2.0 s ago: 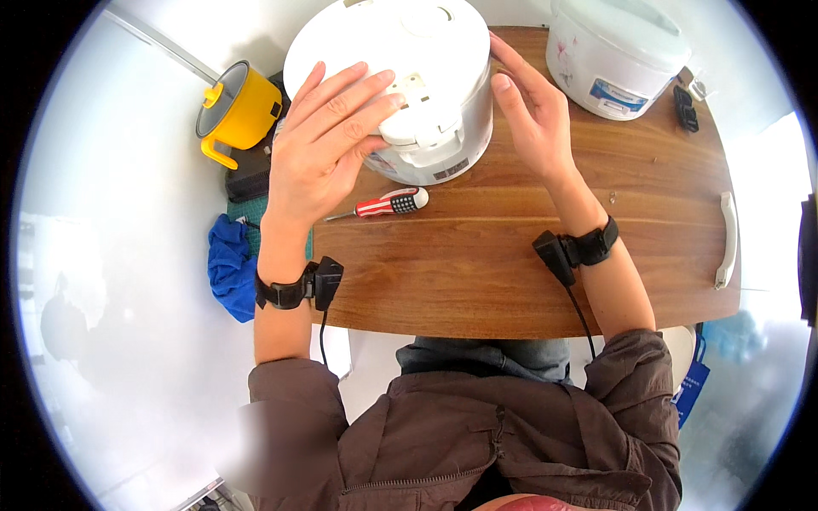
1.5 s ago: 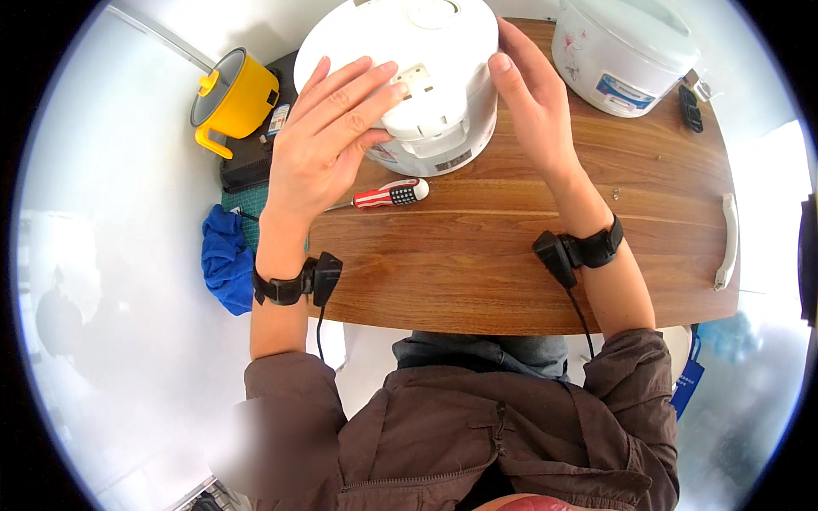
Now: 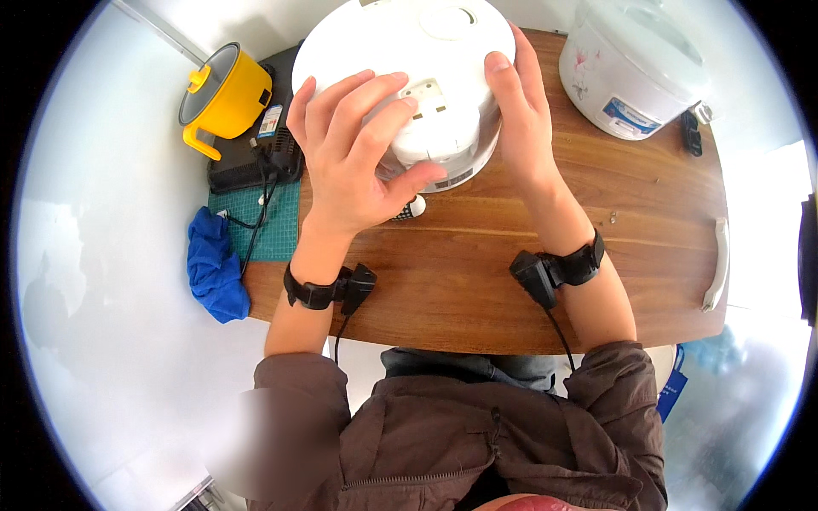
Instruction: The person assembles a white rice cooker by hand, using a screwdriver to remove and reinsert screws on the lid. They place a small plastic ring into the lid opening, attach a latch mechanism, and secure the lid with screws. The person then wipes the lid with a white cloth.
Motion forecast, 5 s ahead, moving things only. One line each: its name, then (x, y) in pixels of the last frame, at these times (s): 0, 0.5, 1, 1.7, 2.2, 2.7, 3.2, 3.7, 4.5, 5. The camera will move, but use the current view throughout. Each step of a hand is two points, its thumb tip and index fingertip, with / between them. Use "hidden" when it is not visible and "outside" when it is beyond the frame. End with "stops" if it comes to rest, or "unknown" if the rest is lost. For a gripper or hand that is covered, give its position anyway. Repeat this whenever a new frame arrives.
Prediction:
round white rice cooker lid: (404, 68) (403, 58) (387, 58) (385, 55) (386, 52) (384, 53) (398, 62) (398, 60) (580, 300) (524, 291)
left hand: (442, 163)/(424, 104) (458, 157)/(424, 97) (466, 154)/(416, 96) (464, 157)/(420, 105) (466, 167)/(388, 105) (414, 144)/(379, 105) (307, 75)/(312, 44) (285, 70)/(304, 39) (484, 273)/(482, 211) (463, 280)/(468, 245)
right hand: (497, 52)/(493, 23) (488, 60)/(504, 27) (494, 33)/outside outside outside (488, 2)/outside (488, 2)/outside outside (643, 250)/(626, 208) (712, 260)/(723, 257)

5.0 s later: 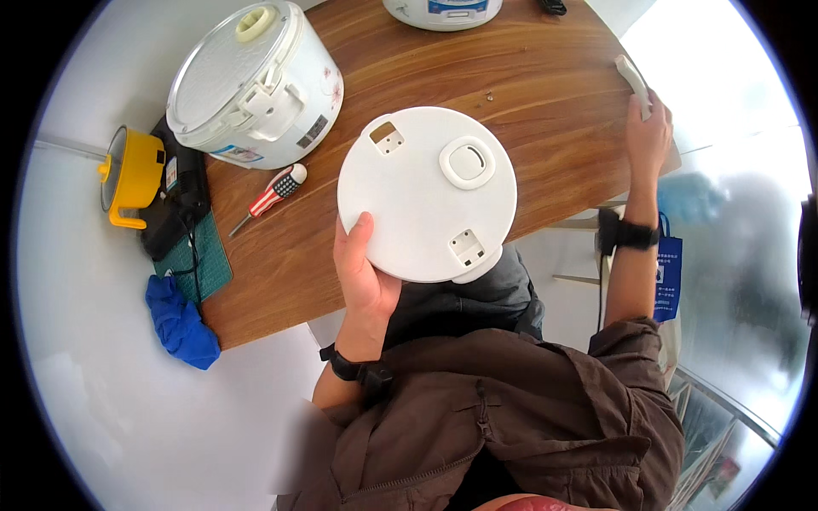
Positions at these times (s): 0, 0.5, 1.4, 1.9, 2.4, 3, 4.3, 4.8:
round white rice cooker lid: (427, 194) (434, 194) (412, 200) (438, 194) (427, 199) (430, 203) (390, 178) (398, 181)
curved white plastic lid handle: (636, 87) (656, 97) (432, 142) (506, 218) (456, 209) (447, 192) (459, 144) (447, 137)
left hand: (370, 215)/(370, 187) (377, 222)/(371, 189) (381, 233)/(364, 197) (381, 223)/(374, 191) (384, 223)/(374, 193) (396, 227)/(381, 192) (390, 255)/(332, 198) (383, 229)/(352, 178)
right hand: (635, 98)/(646, 92) (661, 115)/(666, 110) (462, 206)/(456, 130) (504, 190)/(476, 174) (467, 234)/(445, 206) (483, 215)/(446, 181) (503, 218)/(470, 144) (487, 190)/(453, 123)

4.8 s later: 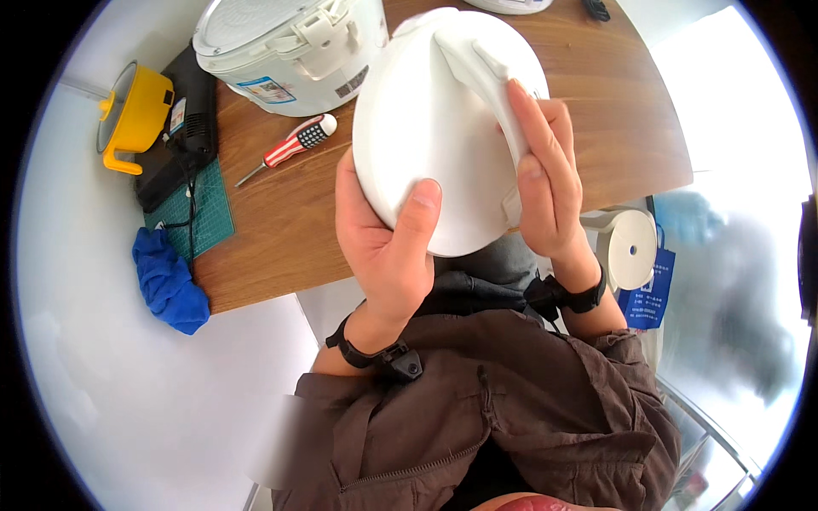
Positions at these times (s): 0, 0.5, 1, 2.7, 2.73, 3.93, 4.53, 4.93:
round white rice cooker lid: (445, 134) (444, 124) (465, 108) (180, 201) (176, 195) (306, 33) (408, 56) (415, 55)
curved white plastic lid handle: (502, 100) (504, 88) (469, 107) hidden hidden hidden hidden hidden
stars-and-stripes screwdriver: (289, 148) (289, 148) (289, 148) (289, 148) (281, 151) (583, 53) (570, 52) (561, 69)
left hand: (426, 178)/(392, 126) (424, 188)/(378, 127) (383, 149)/(350, 104) (190, 255)/(183, 232) (184, 252)/(178, 228) (266, 83)/(251, 61) (368, 80)/(354, 61) (383, 80)/(372, 59)
right hand: (525, 161)/(505, 90) (534, 149)/(577, 74) (526, 212)/(573, 100) (330, 152)/(310, 134) (321, 152)/(301, 134) (565, 64)/(568, 67) (549, 69)/(551, 67) (543, 88)/(552, 79)

